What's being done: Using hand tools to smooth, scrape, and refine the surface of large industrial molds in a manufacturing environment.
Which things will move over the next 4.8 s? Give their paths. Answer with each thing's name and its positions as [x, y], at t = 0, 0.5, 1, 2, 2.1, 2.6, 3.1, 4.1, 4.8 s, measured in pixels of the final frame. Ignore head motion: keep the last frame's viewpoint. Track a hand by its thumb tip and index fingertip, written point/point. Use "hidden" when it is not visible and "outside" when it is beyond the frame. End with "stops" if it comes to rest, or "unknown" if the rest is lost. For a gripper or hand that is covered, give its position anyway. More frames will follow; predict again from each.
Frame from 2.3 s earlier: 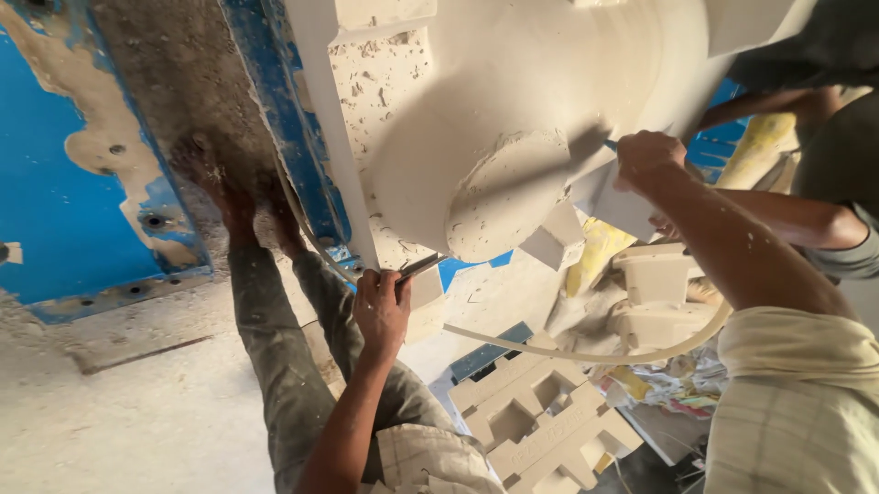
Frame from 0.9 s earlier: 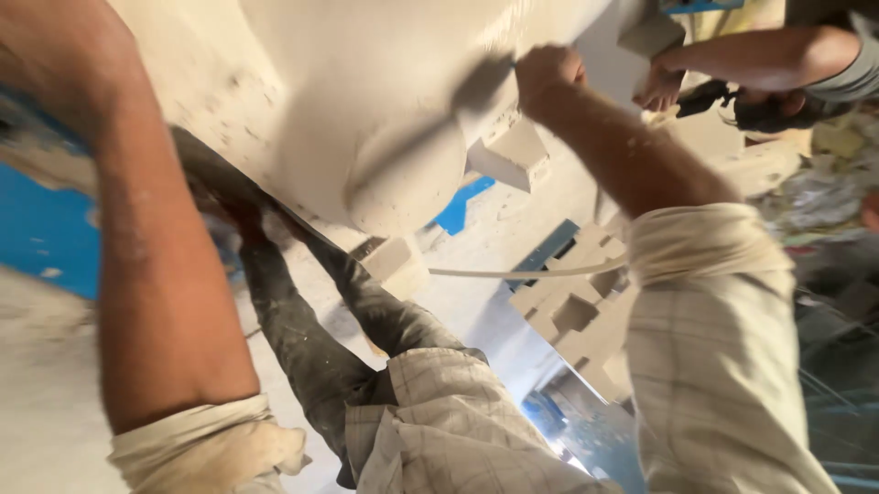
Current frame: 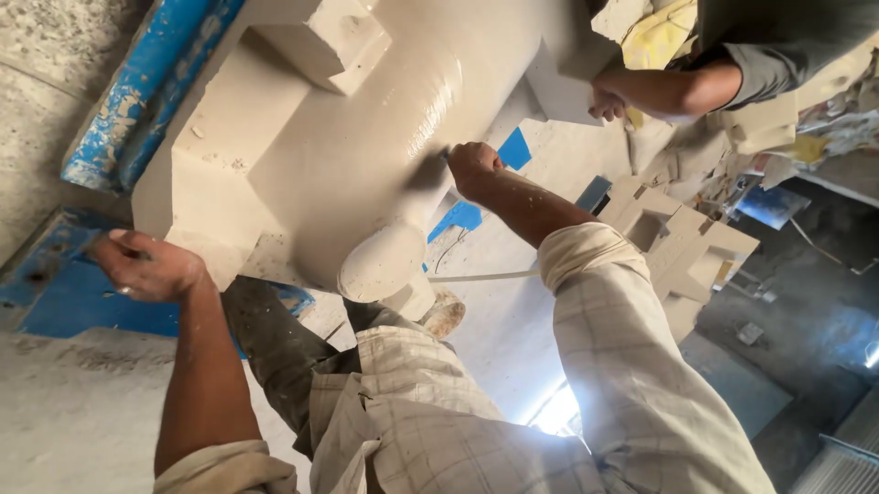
air hose with blue nozzle: [515, 276] [511, 283] [526, 270] [547, 196] stops
flat metal scraper: [126, 251] [109, 241] [126, 261] [112, 248] [111, 248] [110, 250] stops
left hand: [116, 229]/[125, 237] [101, 222]/[119, 235] [120, 247]/[119, 248] [112, 232]/[125, 241] [112, 233]/[128, 242] [111, 234]/[126, 241] stops
right hand: [479, 184]/[472, 170] [471, 186]/[463, 169] [466, 183]/[459, 157] stops

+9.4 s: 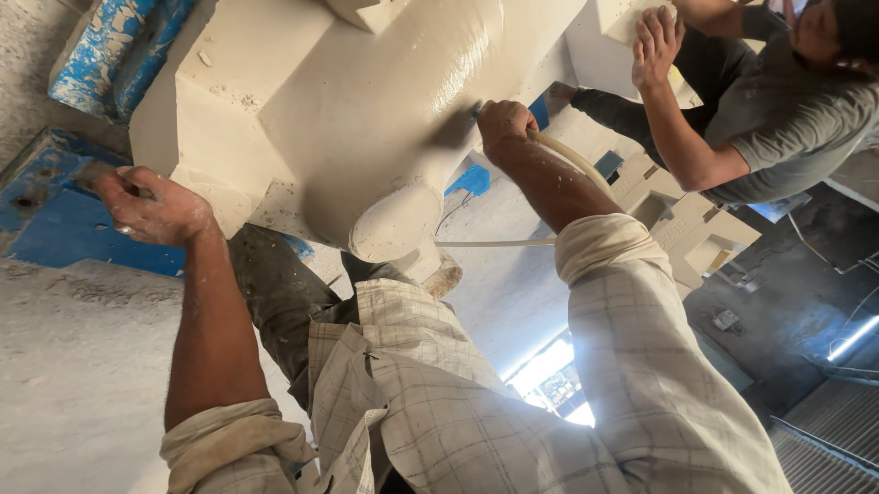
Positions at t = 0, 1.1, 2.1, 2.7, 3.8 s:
air hose with blue nozzle: [584, 163] [583, 162] [583, 163] [582, 160] [596, 186]
right hand: [501, 146]/[504, 117] [503, 148]/[504, 119] [503, 147]/[504, 119] [502, 147]/[502, 115] [519, 161]/[510, 129]

